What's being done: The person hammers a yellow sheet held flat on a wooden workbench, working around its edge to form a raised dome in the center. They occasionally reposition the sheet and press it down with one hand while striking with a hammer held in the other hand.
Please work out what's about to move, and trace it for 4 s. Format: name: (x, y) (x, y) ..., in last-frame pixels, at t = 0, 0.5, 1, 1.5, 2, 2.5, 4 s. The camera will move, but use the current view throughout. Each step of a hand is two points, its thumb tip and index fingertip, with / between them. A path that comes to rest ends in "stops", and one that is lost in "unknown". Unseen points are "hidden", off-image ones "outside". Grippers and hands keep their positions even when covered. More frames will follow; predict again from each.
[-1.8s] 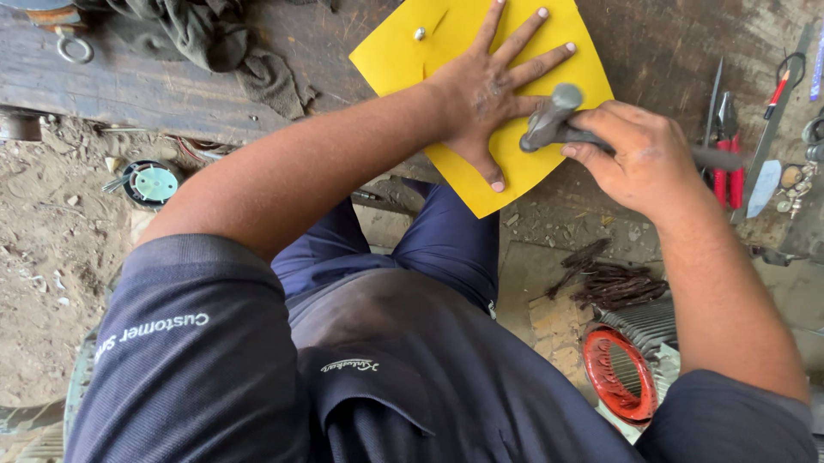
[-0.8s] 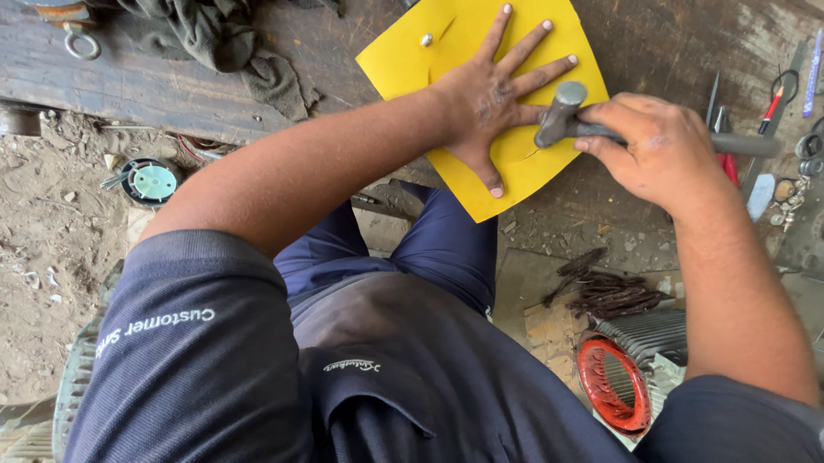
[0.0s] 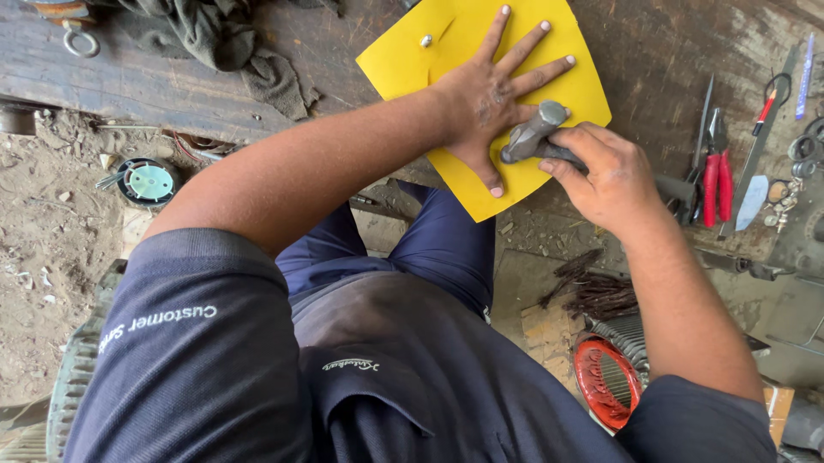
yellow sheet: (484, 90) (478, 91) (478, 91) (488, 77) (492, 80) (496, 79) (500, 74)
ball-peen hammer: (556, 145) (552, 140) (552, 151) (562, 142) (600, 139) (578, 122) (562, 124)
metal pump housing with studs: hidden outside (396, 5) (369, 40) (372, 39) (377, 31) (377, 31)
left hand: (489, 198)/(567, 113) (478, 191)/(543, 114) (477, 186)/(535, 111) (483, 185)/(566, 92) (507, 174)/(570, 101) (507, 176)/(579, 89) (502, 174)/(580, 93)
right hand: (544, 164)/(555, 142) (544, 157)/(557, 139) (545, 164)/(556, 147) (558, 158)/(569, 142) (591, 156)/(610, 139) (567, 137)/(586, 121) (562, 140)/(567, 118)

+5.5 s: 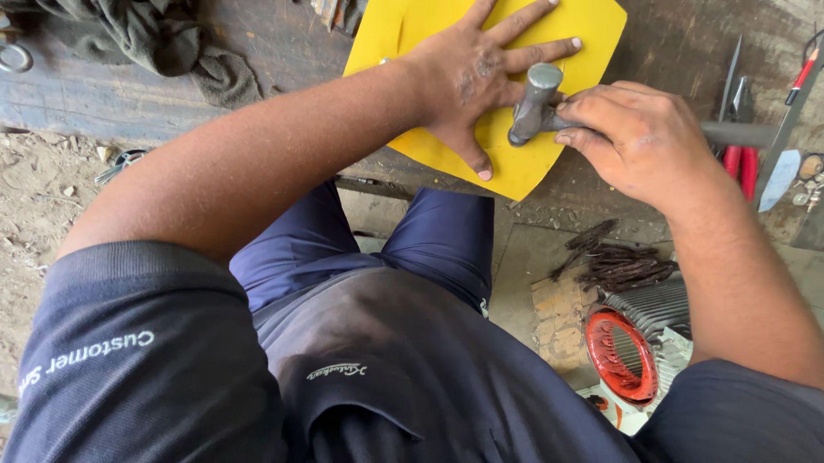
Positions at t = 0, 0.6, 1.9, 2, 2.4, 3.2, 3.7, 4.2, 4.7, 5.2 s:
ball-peen hammer: (564, 118) (614, 93) (579, 100) (574, 106) (590, 99) (571, 109) (559, 118) (558, 120) (560, 128) (678, 91)
left hand: (473, 176)/(558, 99) (489, 164)/(567, 85) (488, 166)/(572, 84) (489, 166)/(570, 85) (490, 171)/(570, 91) (491, 172)/(577, 89) (490, 170)/(574, 94) (491, 172)/(566, 90) (482, 173)/(563, 91) (490, 163)/(561, 92)
right hand: (560, 137)/(569, 117) (609, 116)/(631, 91) (583, 127)/(592, 96) (581, 126)/(588, 96) (591, 124)/(606, 89) (570, 132)/(579, 106) (560, 141)/(563, 110) (557, 140)/(557, 112) (558, 143)/(562, 115) (655, 119)/(681, 96)

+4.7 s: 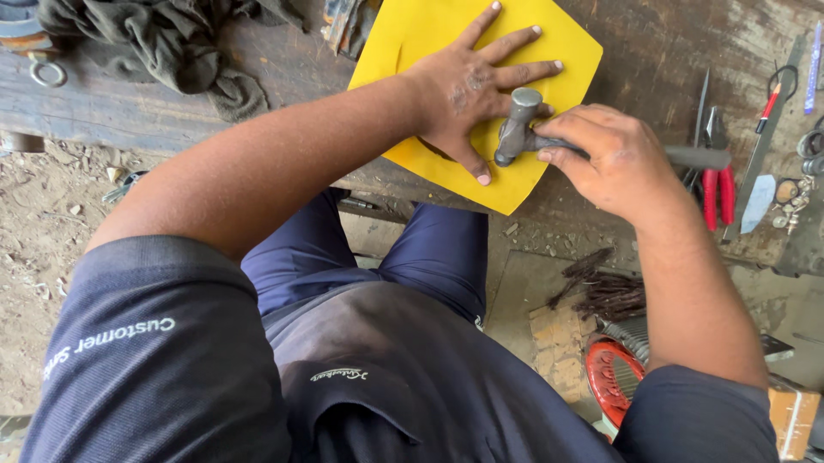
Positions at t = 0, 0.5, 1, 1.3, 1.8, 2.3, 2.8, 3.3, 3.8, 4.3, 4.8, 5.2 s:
yellow sheet: (474, 87) (470, 83) (455, 82) (450, 84) (455, 96) (462, 96) (442, 95) (429, 96) (426, 96) (441, 93) (438, 97) (426, 92)
ball-peen hammer: (543, 138) (650, 108) (615, 153) (619, 160) (627, 172) (636, 185) (636, 185) (636, 185) (636, 185) (636, 185) (636, 185) (614, 151)
metal pump housing with studs: (346, 27) (346, 27) (346, 27) (346, 27) (350, 38) outside outside (534, 20) (540, 38) (552, 30) (551, 36) (548, 39)
left hand: (476, 185)/(548, 111) (483, 177)/(547, 112) (526, 193)/(552, 113) (522, 186)/(547, 109) (485, 134)/(458, 37) (429, 94)/outside (475, 132)/(467, 53) (461, 155)/(469, 58) (441, 180)/(481, 92) (443, 191)/(504, 117) (442, 196)/(497, 123) (436, 180)/(476, 125)
right hand: (545, 157)/(547, 131) (635, 138)/(657, 117) (601, 129)/(621, 116) (540, 49)/outside (517, 58)/outside (522, 81)/(539, 5) (490, 152)/(519, 116) (442, 182)/(463, 161) (451, 169)/(469, 145) (456, 180)/(475, 150) (452, 188)/(472, 156) (587, 157)/(622, 145)

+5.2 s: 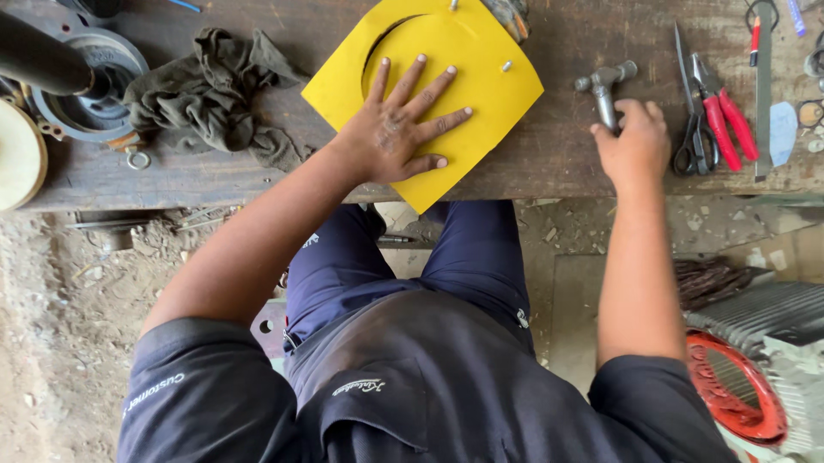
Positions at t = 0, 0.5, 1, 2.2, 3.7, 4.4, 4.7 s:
yellow sheet: (422, 93) (418, 88) (421, 90) (426, 84) (429, 79) stops
ball-peen hammer: (606, 103) (563, 106) (469, 104) (462, 95) (487, 79) (502, 71) (501, 65)
metal pump housing with studs: (510, 18) (513, 22) hidden (508, 5) outside outside outside
left hand: (448, 166)/(471, 110) (454, 181)/(490, 103) (450, 180)/(486, 100) (463, 166)/(494, 92) (464, 166)/(499, 91) (453, 167)/(497, 102) (452, 167)/(496, 96)
right hand: (589, 123)/(619, 104) (571, 143)/(582, 113) (487, 145)/(495, 122) (499, 128)/(493, 102) (523, 113)/(514, 89) (535, 108)/(526, 84) (535, 103)/(526, 77)

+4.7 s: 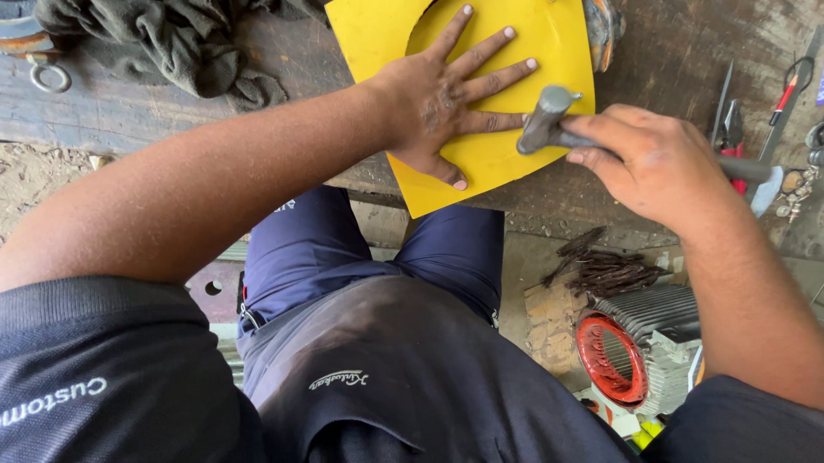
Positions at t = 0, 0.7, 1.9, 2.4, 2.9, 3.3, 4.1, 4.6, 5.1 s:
yellow sheet: (463, 75) (467, 68) (474, 61) (475, 61) (473, 58) stops
ball-peen hammer: (569, 132) (584, 120) (580, 120) (585, 116) (592, 103) (591, 107) (574, 119) (585, 109) (577, 119)
left hand: (462, 188)/(528, 124) (460, 186)/(527, 124) (465, 179)/(532, 117) (465, 179)/(532, 114) (467, 178)/(534, 113) (467, 176)/(534, 111) (471, 174)/(537, 105) (475, 171)/(543, 95) (479, 172)/(545, 92)
right hand: (573, 156)/(572, 124) (592, 143)/(586, 114) (584, 149)/(578, 117) (591, 137)/(585, 106) (598, 130)/(590, 100) (597, 135)/(591, 104) (583, 138)/(578, 106) stops

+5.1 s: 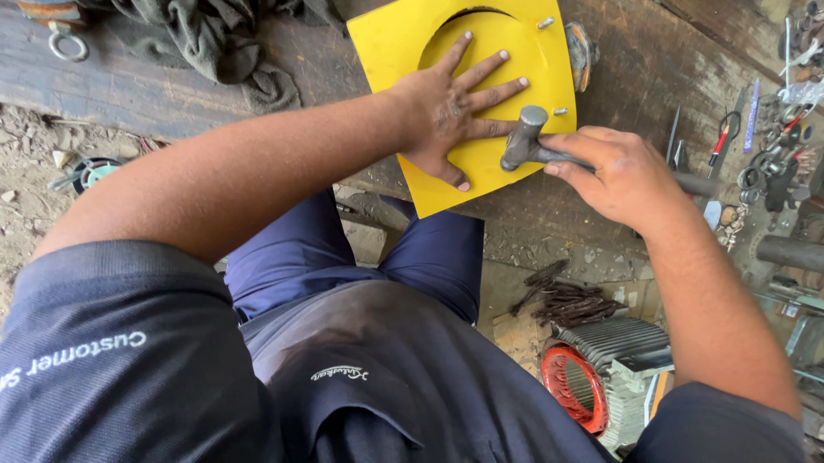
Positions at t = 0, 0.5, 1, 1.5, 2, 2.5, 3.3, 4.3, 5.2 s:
yellow sheet: (465, 90) (469, 81) (468, 82) (471, 61) (477, 38) (484, 35) (480, 39) (473, 45) (468, 40)
ball-peen hammer: (548, 150) (563, 129) (550, 140) (561, 111) (564, 101) (584, 86) (572, 92) (571, 94) (567, 133)
metal pump housing with studs: (581, 55) (595, 29) (588, 31) outside outside outside stops
left hand: (464, 191)/(522, 127) (469, 184)/(528, 115) (470, 183)/(526, 113) (484, 168)/(536, 84) (504, 152)/(541, 55) (508, 149)/(549, 52) (497, 152)/(541, 60) (488, 155)/(537, 68) (507, 158)/(537, 82)
right hand: (551, 168)/(549, 140) (562, 152)/(559, 123) (554, 156)/(551, 126) (562, 136)/(560, 106) (563, 122)/(563, 91) (581, 114)/(580, 81) (575, 117)/(570, 86) (577, 116)/(572, 83) (565, 141)/(560, 131)

